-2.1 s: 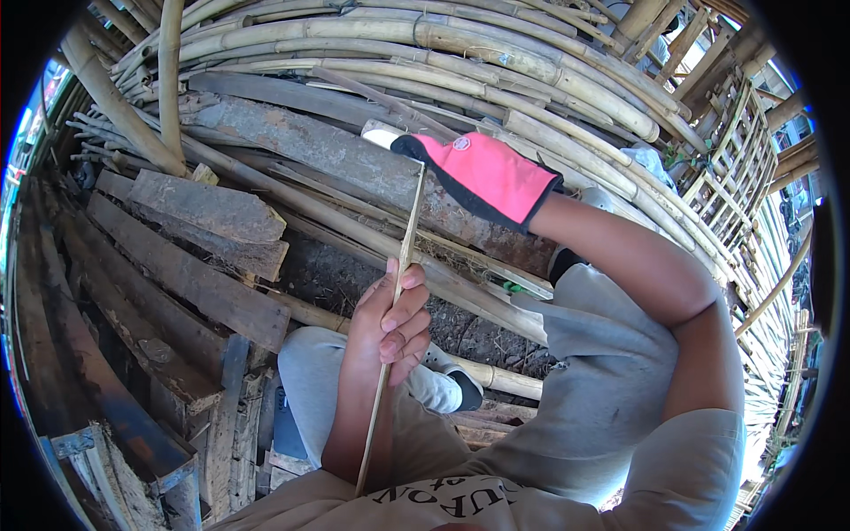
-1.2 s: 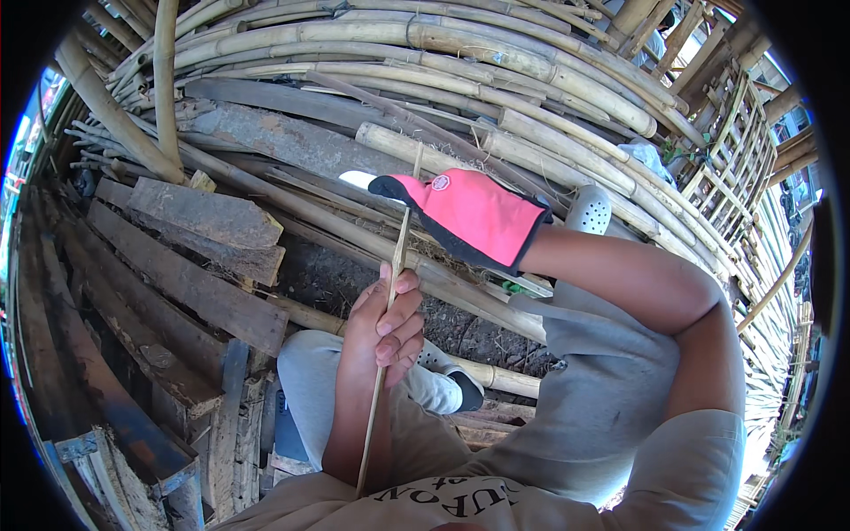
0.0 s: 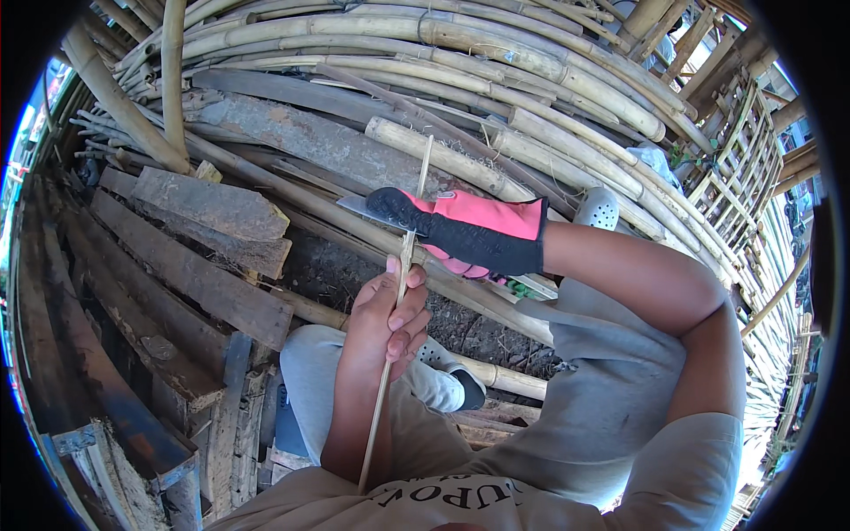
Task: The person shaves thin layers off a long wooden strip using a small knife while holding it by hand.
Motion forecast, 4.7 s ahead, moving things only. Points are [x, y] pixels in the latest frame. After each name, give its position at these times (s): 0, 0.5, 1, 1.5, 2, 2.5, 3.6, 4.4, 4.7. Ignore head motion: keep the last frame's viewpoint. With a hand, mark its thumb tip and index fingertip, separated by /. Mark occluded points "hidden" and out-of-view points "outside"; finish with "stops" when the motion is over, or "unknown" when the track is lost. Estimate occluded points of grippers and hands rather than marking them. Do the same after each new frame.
long thin bamboo strip: [397, 312] [406, 315] [348, 306] [352, 306] [360, 303] [391, 312] [409, 311] [421, 315] [416, 310]
small knife: [401, 227] [422, 255] [446, 163] [442, 177] [450, 154] [408, 210] [437, 123] [452, 157] [429, 155]
left hand: [386, 254]/[414, 277] [388, 256]/[415, 280] [335, 250]/[355, 265] [342, 251]/[361, 267] [347, 249]/[372, 266] [382, 253]/[409, 284] [397, 249]/[427, 280] [411, 257]/[437, 290] [402, 255]/[429, 284]
right hand: [423, 216]/[426, 243] [434, 238]/[421, 262] [455, 174]/[472, 177] [457, 180]/[486, 187] [458, 166]/[479, 159] [438, 220]/[450, 204] [448, 116]/[459, 141] [463, 161]/[449, 158] [443, 180]/[431, 172]

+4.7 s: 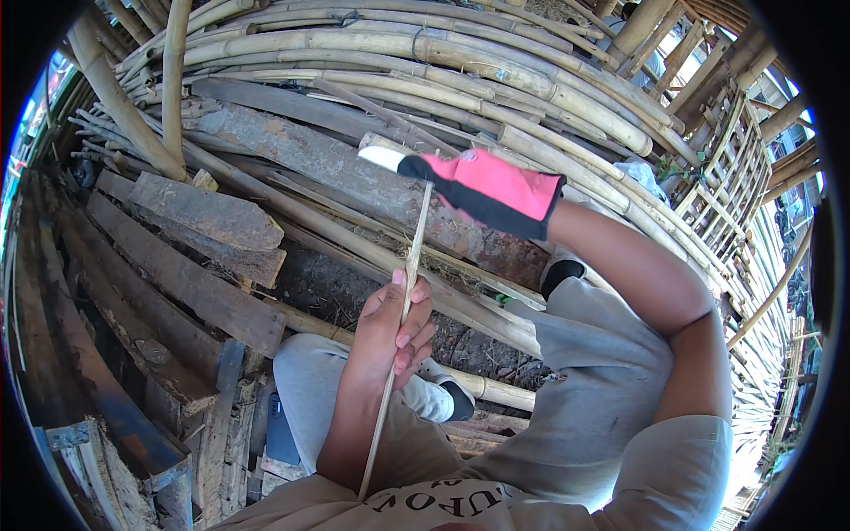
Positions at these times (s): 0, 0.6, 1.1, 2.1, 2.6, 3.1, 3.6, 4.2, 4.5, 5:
long thin bamboo strip: [404, 319] [383, 319] [381, 318] [377, 317] [379, 318] [380, 318] [381, 315] [394, 323] stops
small knife: [417, 171] [388, 203] [393, 205] [389, 210] [387, 227] [385, 235] [380, 222] [461, 151] [437, 151] [430, 165]
left hand: [391, 266]/[416, 294] [376, 266]/[398, 291] [374, 264]/[393, 287] [369, 265]/[387, 287] [372, 265]/[392, 287] [370, 262]/[395, 286] [367, 260]/[397, 284] [385, 271]/[410, 305] [390, 270]/[409, 303] [396, 281]/[415, 316]
right hand: [430, 195]/[418, 187] [415, 192]/[418, 191] [427, 189]/[398, 170] [418, 202]/[401, 181] [418, 230]/[385, 206] [415, 241]/[386, 215] [405, 235]/[404, 245] [458, 151]/[490, 157] [451, 147]/[460, 160] [434, 172]/[416, 152]

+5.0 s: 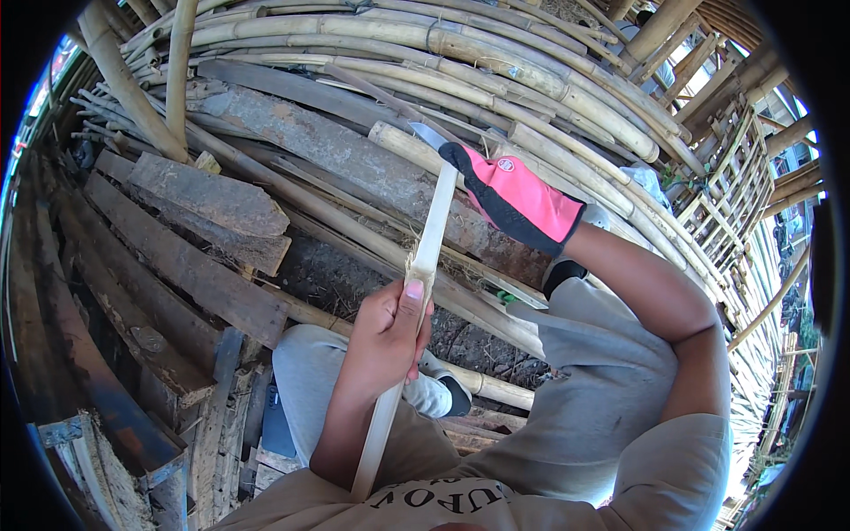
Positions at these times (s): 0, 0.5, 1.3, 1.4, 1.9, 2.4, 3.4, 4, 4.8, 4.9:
long thin bamboo strip: [413, 323] [422, 321] [426, 314] [421, 313] [412, 312] [408, 308] [406, 309] [401, 309] [413, 314] [412, 314]
small knife: [454, 158] [463, 173] [451, 138] [446, 137] [424, 165] [420, 176] [411, 207] [403, 206] [415, 221] [414, 220]
left hand: [417, 274]/[433, 311] [423, 268]/[442, 307] [420, 263]/[443, 302] [415, 267]/[438, 309] [405, 261]/[431, 301] [398, 259]/[425, 295] [395, 259]/[423, 292] [386, 258]/[419, 292] [404, 263]/[428, 301] [404, 264]/[428, 302]
right hand: [459, 165]/[440, 144] [473, 178]/[452, 164] [469, 153]/[435, 122] [468, 152]/[436, 121] [438, 167]/[444, 183] [436, 180]/[466, 212] [425, 201]/[440, 195] [426, 167]/[445, 220] [430, 214]/[439, 218] [438, 204]/[451, 239]

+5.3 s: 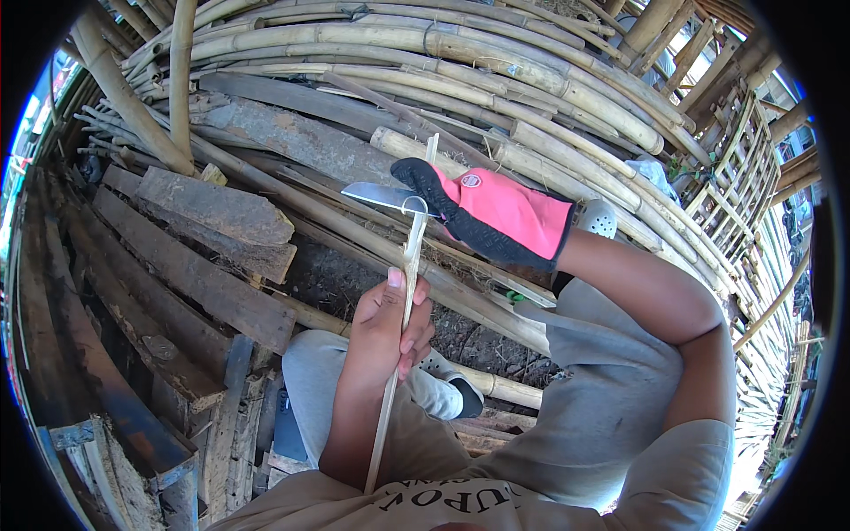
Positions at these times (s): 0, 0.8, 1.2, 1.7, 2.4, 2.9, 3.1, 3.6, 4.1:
long thin bamboo strip: [405, 313] [417, 322] [408, 317] [419, 322] [410, 297] [421, 300] [422, 301] [426, 309] [419, 301]
small knife: [412, 203] [425, 242] [405, 249] [425, 257] [418, 207] [431, 207] [438, 211] [441, 219] [444, 203]
left hand: [393, 263]/[423, 298] [409, 270]/[434, 306] [396, 263]/[426, 298] [412, 270]/[438, 304] [403, 268]/[423, 301] [424, 253]/[436, 274] [429, 250]/[440, 269] [430, 262]/[442, 283] [420, 258]/[435, 280]
right hand: [438, 216]/[435, 222] [439, 221]/[466, 251] [429, 260]/[423, 255] [430, 234]/[471, 272] [426, 186]/[454, 236] [438, 193]/[452, 217] [440, 191]/[464, 216] [444, 196]/[473, 238] [450, 179]/[474, 229]

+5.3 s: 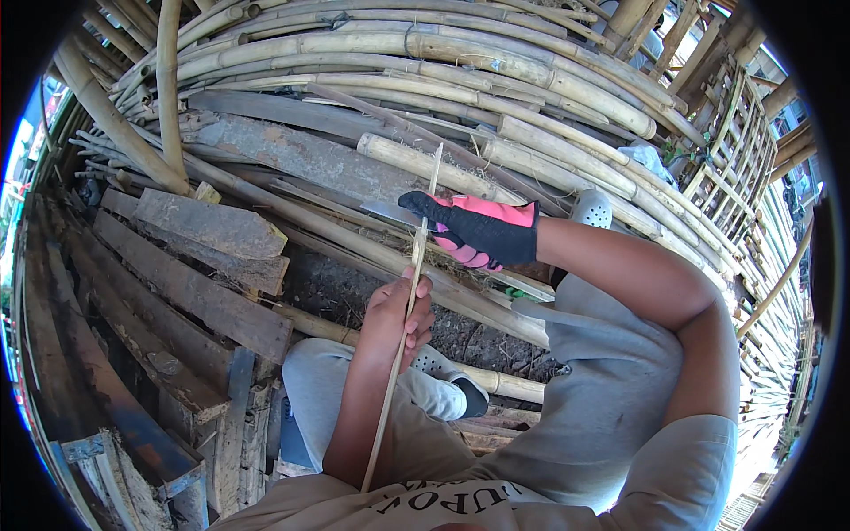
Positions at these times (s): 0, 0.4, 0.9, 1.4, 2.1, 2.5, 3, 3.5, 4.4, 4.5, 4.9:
long thin bamboo strip: [409, 309] [415, 311] [395, 309] [402, 310] [408, 311] [384, 306] [384, 303] [395, 309] [420, 311] [419, 313] [412, 315]
small knife: [417, 220] [430, 230] [403, 223] [403, 227] [419, 231] [471, 189] [422, 182] [413, 215] [453, 178] [452, 179] [430, 183]
left hand: [407, 265]/[422, 290] [412, 269]/[427, 294] [393, 263]/[410, 286] [400, 266]/[417, 293] [405, 267]/[421, 296] [381, 259]/[398, 285] [376, 258]/[397, 272] [389, 264]/[411, 278] [420, 264]/[438, 282] [419, 269]/[438, 288] [406, 262]/[435, 275]
right hand: [428, 206]/[447, 239] [428, 196]/[466, 243] [426, 237]/[430, 228] [402, 214]/[441, 227] [422, 217]/[453, 247] [461, 153]/[491, 213] [437, 195]/[444, 194] [443, 221]/[444, 202] [448, 166]/[453, 201] [445, 169]/[450, 204] [438, 195]/[430, 211]

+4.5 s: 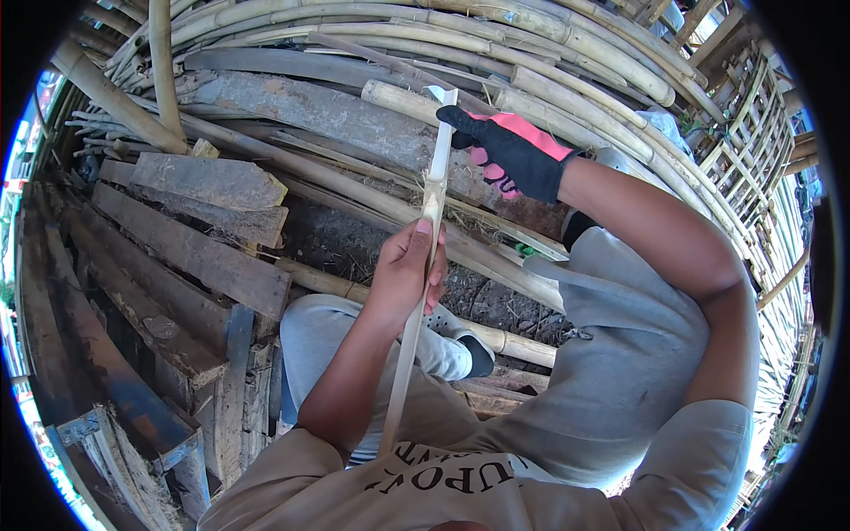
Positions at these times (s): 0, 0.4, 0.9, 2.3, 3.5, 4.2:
long thin bamboo strip: [425, 265] [417, 267] [396, 276] [416, 284] [406, 279] [415, 286]
small knife: [462, 122] [438, 124] [415, 174] [420, 197] [417, 187] [426, 200]
left hand: [425, 217]/[446, 238] [411, 209]/[443, 225] [395, 206]/[413, 231] [412, 215]/[432, 243] [403, 209]/[422, 229] [409, 213]/[429, 241]
right hand: [456, 111]/[460, 150] [447, 137]/[439, 155] [426, 170]/[453, 165] [427, 186]/[458, 194] [424, 159]/[459, 178] [432, 186]/[449, 182]

